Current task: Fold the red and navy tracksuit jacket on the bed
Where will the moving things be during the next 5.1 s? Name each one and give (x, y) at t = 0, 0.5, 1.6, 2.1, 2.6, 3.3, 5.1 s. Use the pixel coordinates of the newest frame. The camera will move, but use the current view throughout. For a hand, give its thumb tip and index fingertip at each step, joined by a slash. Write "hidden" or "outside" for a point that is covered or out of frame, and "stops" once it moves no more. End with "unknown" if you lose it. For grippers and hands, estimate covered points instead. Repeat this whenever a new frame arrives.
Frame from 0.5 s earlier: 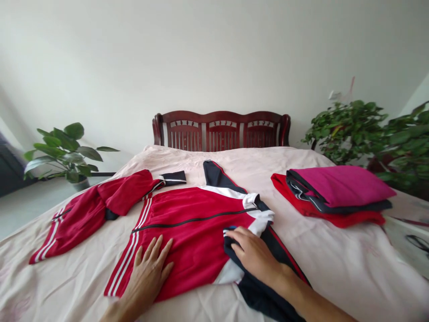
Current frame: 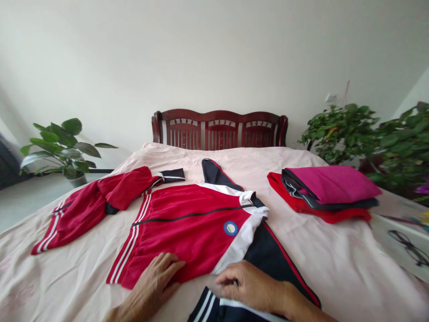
left hand: (178, 279)/(188, 265) (178, 276)/(174, 288) (142, 290)/(148, 271) (173, 218)/(174, 218) unknown
right hand: (227, 286)/(217, 283) (245, 248)/(248, 255) (285, 248)/(280, 239) (244, 236)/(238, 232) (248, 213)/(243, 215) (232, 199)/(232, 193) unknown

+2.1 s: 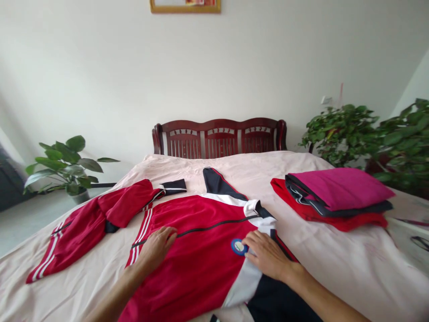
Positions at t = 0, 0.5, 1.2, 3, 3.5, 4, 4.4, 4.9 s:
right hand: (252, 250)/(245, 245) (254, 223)/(248, 226) (236, 208)/(235, 201) unknown

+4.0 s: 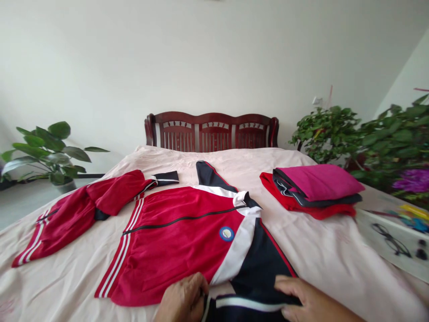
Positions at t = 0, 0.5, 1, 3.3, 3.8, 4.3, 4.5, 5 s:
left hand: (194, 299)/(205, 298) (199, 246)/(204, 240) (176, 262)/(180, 243) (178, 198)/(174, 193) (176, 196)/(173, 191) (181, 222)/(183, 210) (173, 237)/(174, 222) (171, 235)/(172, 221)
right hand: (286, 312)/(272, 295) (242, 282)/(236, 272) (290, 228)/(288, 222) unknown

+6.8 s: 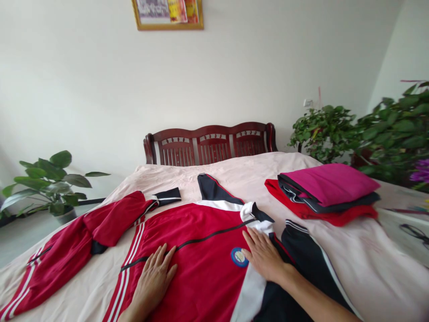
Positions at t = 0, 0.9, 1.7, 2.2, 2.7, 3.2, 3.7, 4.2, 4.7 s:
right hand: (243, 250)/(244, 233) (232, 209)/(235, 202) (230, 209)/(231, 204) (195, 229)/(195, 218) (194, 230)/(201, 218) (200, 234)/(207, 222) (206, 242)/(209, 227) stops

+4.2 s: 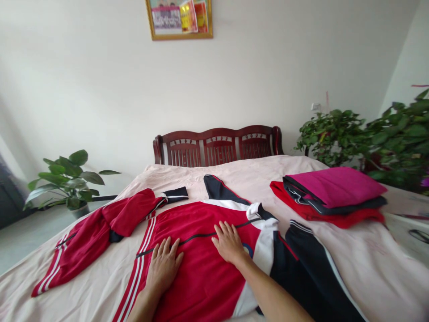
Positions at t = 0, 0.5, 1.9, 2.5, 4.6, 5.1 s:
left hand: (180, 252)/(178, 239) (180, 252)/(179, 239) (180, 254)/(179, 240) (182, 255)/(180, 240) outside/(138, 315) (124, 316)/(131, 299)

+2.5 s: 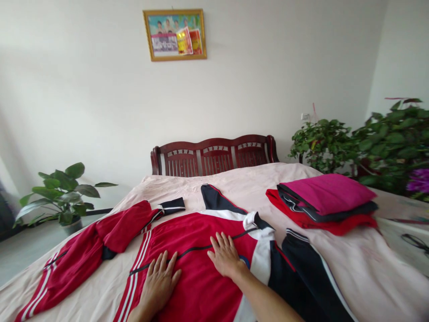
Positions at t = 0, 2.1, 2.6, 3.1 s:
red and navy tracksuit jacket: (206, 264) (210, 272) (208, 264) (203, 247)
left hand: (178, 271)/(176, 254) outside outside (143, 273)/(142, 274)

